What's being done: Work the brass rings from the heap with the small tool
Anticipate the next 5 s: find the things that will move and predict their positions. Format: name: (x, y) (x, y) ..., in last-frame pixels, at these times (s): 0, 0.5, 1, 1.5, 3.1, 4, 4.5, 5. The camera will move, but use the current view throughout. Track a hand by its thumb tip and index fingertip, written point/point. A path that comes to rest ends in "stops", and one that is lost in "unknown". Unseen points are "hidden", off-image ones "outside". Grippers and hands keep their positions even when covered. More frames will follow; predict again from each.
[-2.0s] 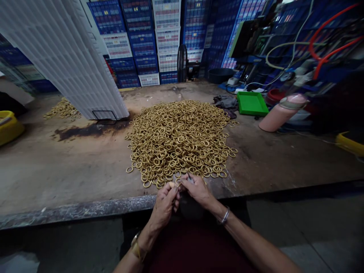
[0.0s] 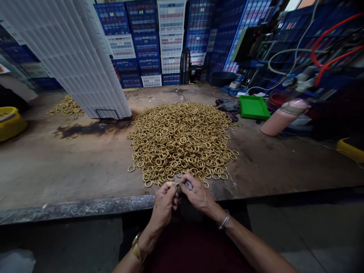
small dark-tipped hand tool: (188, 184) (189, 181) (185, 190) (184, 191) (179, 173) hidden hidden (191, 178)
handful of brass rings: (174, 188) (175, 188) (172, 187) (172, 188) (167, 204) hidden hidden hidden
left hand: (176, 185)/(177, 190) (179, 187)/(178, 192) (175, 186)/(175, 193) (175, 187)/(175, 194) (169, 186)/(171, 195) unknown
right hand: (181, 184)/(182, 186) (180, 182)/(182, 186) (183, 191)/(180, 193) (184, 194)/(182, 197) (181, 175)/(181, 173) (175, 179)/(178, 174) unknown

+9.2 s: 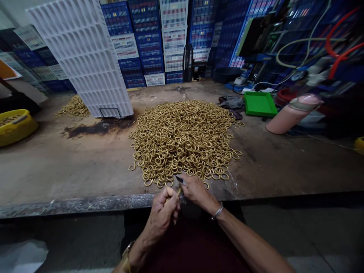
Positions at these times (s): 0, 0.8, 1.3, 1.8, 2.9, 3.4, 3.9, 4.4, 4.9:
small dark-tipped hand tool: (181, 180) hidden hidden (188, 176) (181, 180) (186, 181) (178, 189) (176, 173) (178, 167)
handful of brass rings: (175, 196) hidden hidden hidden (165, 189) (163, 190) (163, 192) (163, 205) (160, 203)

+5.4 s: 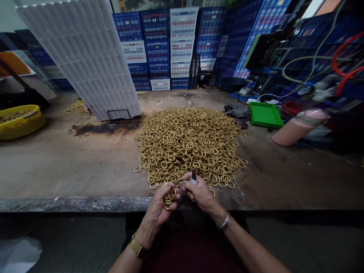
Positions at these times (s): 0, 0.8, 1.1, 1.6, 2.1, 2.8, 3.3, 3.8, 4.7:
small dark-tipped hand tool: (194, 178) (192, 182) (191, 185) (191, 183) (184, 193) (181, 180) (193, 181) (199, 177) (194, 184)
handful of brass rings: (169, 198) (172, 200) (172, 196) (177, 197) (173, 193) (170, 207) (171, 199) (173, 198) (175, 192)
left hand: (171, 184)/(173, 186) (177, 185)/(178, 187) (178, 186)/(177, 190) (181, 189)/(181, 194) (180, 188)/(179, 196) (175, 191)/(175, 195) (172, 186)/(175, 187) (178, 185)/(178, 184) (184, 189)/(185, 191)
right hand: (183, 180)/(185, 179) (181, 184)/(182, 183) (181, 186)/(180, 187) (182, 183)/(181, 188) (186, 195)/(182, 197) (182, 182)/(181, 180) (185, 179)/(186, 183) (190, 182)/(190, 183) (183, 184)/(187, 189)

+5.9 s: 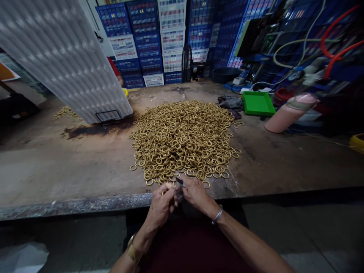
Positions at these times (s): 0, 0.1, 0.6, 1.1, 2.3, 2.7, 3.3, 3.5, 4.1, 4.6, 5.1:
small dark-tipped hand tool: (180, 181) (183, 179) (206, 182) (200, 184) (189, 185) (190, 186) (182, 187) (184, 179) (188, 180) (187, 179) (189, 177)
brass ring: (206, 184) (206, 184) (200, 186) (193, 189) (179, 188) (177, 188) (175, 189) (174, 189) (168, 199) hidden hidden
brass ring: hidden hidden hidden hidden hidden hidden hidden hidden (183, 182) (178, 188) (179, 185)
left hand: (176, 188)/(177, 195) (178, 194)/(179, 201) (175, 204)/(177, 210) (191, 223)/(192, 221) (180, 190)/(180, 195) (177, 186)/(178, 192) (177, 191)/(178, 199) (175, 191)/(176, 196) (169, 187)/(170, 192) (179, 191)/(180, 186) unknown
right hand: (185, 186)/(180, 184) (186, 185)/(181, 182) (204, 183)/(206, 180) (195, 185)/(194, 185) (181, 185)/(183, 189) (184, 186)/(183, 190) (186, 191)/(182, 189) (188, 183)/(184, 178) (186, 183)/(184, 179) (186, 184)/(184, 183) (180, 179)/(182, 182)

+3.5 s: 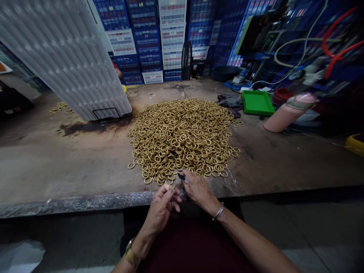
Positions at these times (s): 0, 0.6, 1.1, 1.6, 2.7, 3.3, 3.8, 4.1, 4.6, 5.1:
small dark-tipped hand tool: (183, 177) (187, 179) (186, 178) (188, 175) (181, 187) (180, 178) (176, 175) (187, 173) stops
brass ring: (172, 188) (166, 198) hidden hidden hidden hidden (164, 199) (164, 196) hidden hidden
brass ring: hidden (181, 180) (177, 187) (178, 184) (173, 185) (176, 188) hidden hidden hidden hidden
brass ring: hidden hidden hidden hidden hidden hidden hidden (176, 173) (175, 180) (178, 180)
left hand: (173, 189)/(174, 195) (168, 185)/(168, 191) (178, 190)/(178, 185) unknown
right hand: (186, 181)/(182, 176) (185, 182)/(183, 178) (184, 182)/(182, 182) (179, 178)/(180, 181) (181, 190)/(178, 191) (183, 183)/(178, 181) (181, 177)/(177, 175) (179, 174)/(180, 178) stops

